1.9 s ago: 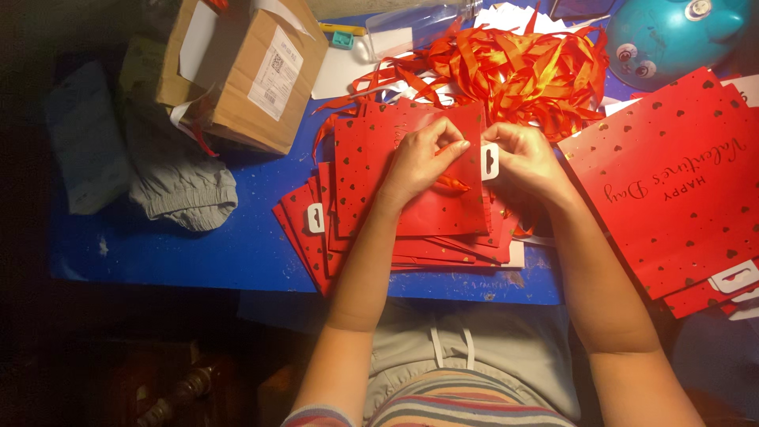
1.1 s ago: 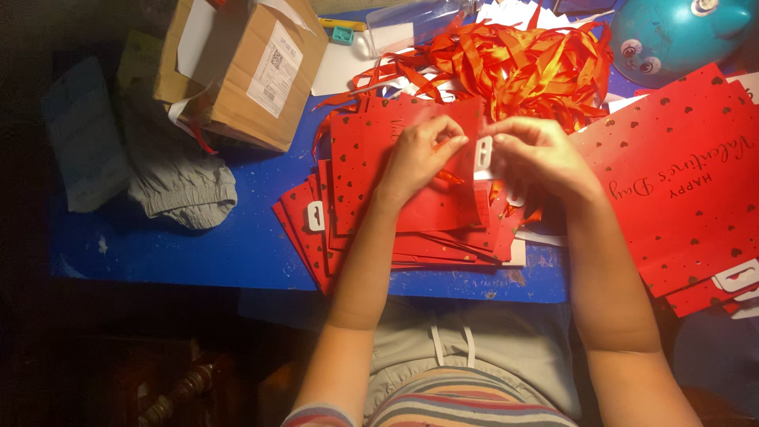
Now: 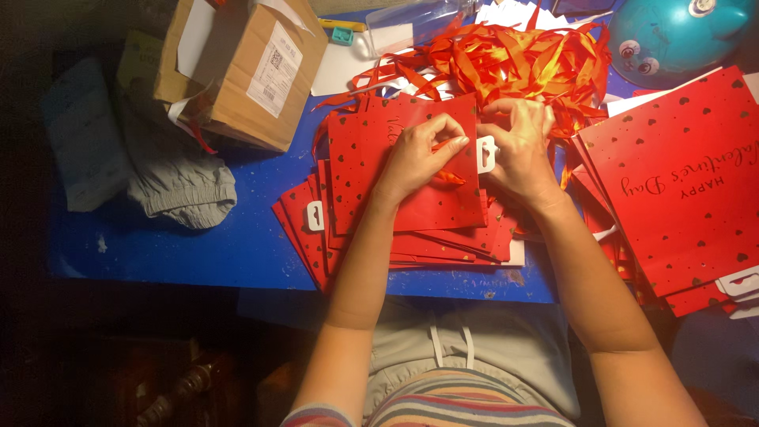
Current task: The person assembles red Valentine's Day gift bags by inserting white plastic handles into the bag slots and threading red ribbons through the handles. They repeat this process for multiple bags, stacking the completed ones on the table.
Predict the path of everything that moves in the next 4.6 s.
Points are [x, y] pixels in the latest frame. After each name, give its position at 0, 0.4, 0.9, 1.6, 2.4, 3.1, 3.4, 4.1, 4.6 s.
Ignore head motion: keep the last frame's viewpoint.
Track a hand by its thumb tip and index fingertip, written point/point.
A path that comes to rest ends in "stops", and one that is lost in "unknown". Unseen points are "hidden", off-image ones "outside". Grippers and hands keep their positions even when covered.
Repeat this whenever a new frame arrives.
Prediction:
red Valentine's gift bag with white hang tab: [406, 166] [403, 165] [409, 168] [406, 163] [420, 202] stops
red satin ribbon: [448, 178] [447, 178] [449, 177] [451, 167] [465, 219] [470, 202] [475, 211] [474, 214] [468, 220]
left hand: [466, 140]/[459, 138] [459, 131]/[453, 130] [457, 123]/[450, 123] [474, 116]/[462, 118] [483, 212]/[473, 210] [467, 197]/[459, 195] [481, 210]/[478, 198] [480, 211]/[473, 203] [485, 213]/[481, 205]
right hand: [469, 151]/[477, 136] [474, 152]/[480, 141] [479, 150]/[482, 138] [474, 134]/[479, 136] [488, 223]/[496, 210] stops

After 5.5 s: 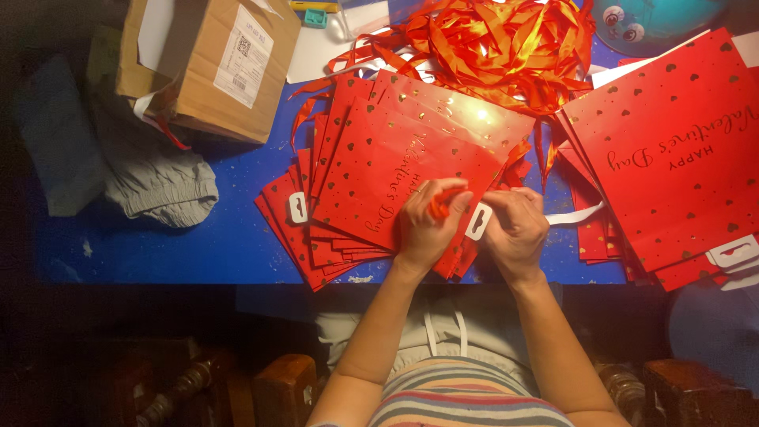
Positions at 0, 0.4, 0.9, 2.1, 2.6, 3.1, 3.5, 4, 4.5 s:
red Valentine's gift bag with white hang tab: [402, 187] [403, 187] [403, 185] [403, 181] [403, 167] stops
red satin ribbon: [440, 206] [441, 219] [440, 217] [384, 168] [386, 149] [379, 159] stops
left hand: [468, 191]/[459, 185] [467, 192]/[462, 189] [461, 190]/[456, 190] [467, 243]/[462, 211] [471, 207]/[455, 196] [451, 210]/[456, 196] [451, 207]/[451, 203] [465, 212]/[448, 207] [463, 211]/[445, 209]
right hand: [483, 205]/[485, 196] [481, 208]/[481, 202] [485, 205]/[482, 194] [483, 206]/[484, 194] [464, 218]/[473, 197] stops

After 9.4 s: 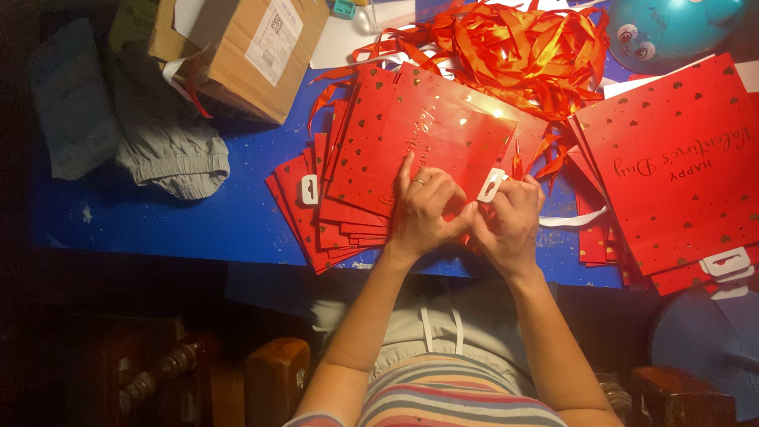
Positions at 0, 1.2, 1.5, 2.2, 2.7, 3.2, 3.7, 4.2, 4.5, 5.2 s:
left hand: [473, 205]/[456, 200] [474, 205]/[457, 200] [471, 204]/[458, 199] [458, 206]/[462, 199] [456, 203]/[453, 194] [463, 208]/[461, 202] [469, 201]/[460, 194] [470, 202]/[461, 197] [473, 204]/[459, 199] [448, 190]/[444, 164]
right hand: [472, 210]/[480, 192] [481, 202]/[488, 195] [473, 208]/[478, 192] [488, 202]/[492, 190] [482, 201]/[487, 187] [475, 210]/[480, 189] [475, 211]/[483, 189] [482, 205]/[483, 195] [486, 206]/[484, 199] [546, 194]/[540, 184]

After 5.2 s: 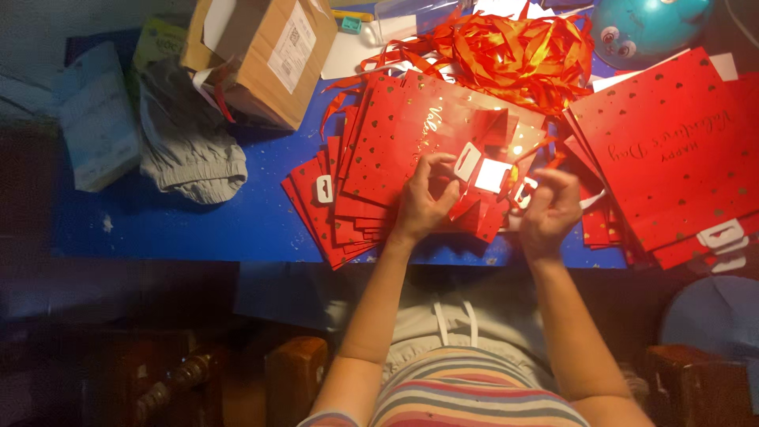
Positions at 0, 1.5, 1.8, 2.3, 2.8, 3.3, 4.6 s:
red Valentine's gift bag with white hang tab: [421, 158] [644, 153] [679, 168] [667, 166] stops
red Valentine's gift bag with white hang tab: hidden [465, 163] [465, 163] [456, 156] [444, 161] [442, 158] [439, 179]
left hand: [456, 184]/[451, 160] [606, 273]/[638, 255] [585, 256]/[605, 236] [494, 192]/[492, 164] [491, 197]/[481, 176] [498, 185]/[489, 176] [482, 182]/[474, 181]
right hand: [547, 183]/[542, 174] [686, 245]/[701, 236] [747, 250]/[737, 248] [502, 191]/[506, 168] [499, 190]/[510, 160] [506, 187]/[514, 157] [496, 193]/[521, 162]

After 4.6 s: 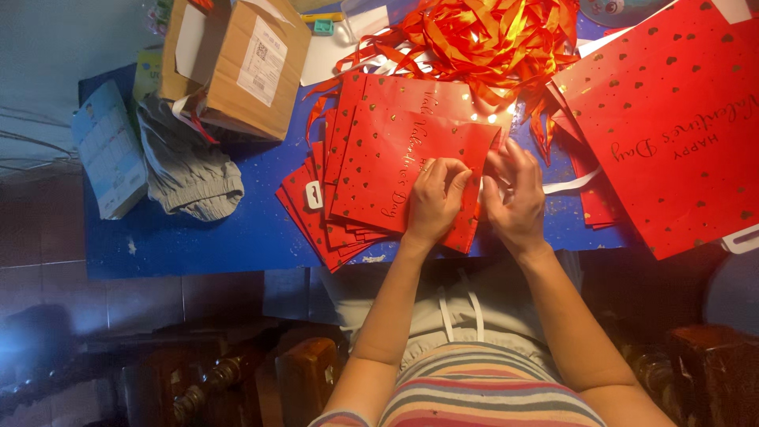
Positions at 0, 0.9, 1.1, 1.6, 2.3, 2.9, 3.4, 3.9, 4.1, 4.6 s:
red satin ribbon: hidden hidden [496, 207] [479, 220] [472, 230] [478, 222] [477, 223] [469, 219] [463, 222] [450, 188]
left hand: [468, 170]/[460, 170] [478, 187]/[466, 184] [478, 187]/[464, 186] [474, 187]/[463, 186] [469, 188]/[456, 186] [470, 177]/[468, 170] [468, 182]/[461, 166] [456, 176]/[454, 173] [449, 178]/[448, 175] [469, 189]/[455, 164]
right hand: [486, 180]/[506, 144] [484, 186]/[493, 186] [483, 191]/[492, 191] [484, 190]/[489, 186] [479, 195]/[479, 185] [485, 180]/[484, 173] [484, 182]/[484, 177] [491, 187]/[488, 184] [486, 190]/[483, 188] [485, 182]/[485, 176]

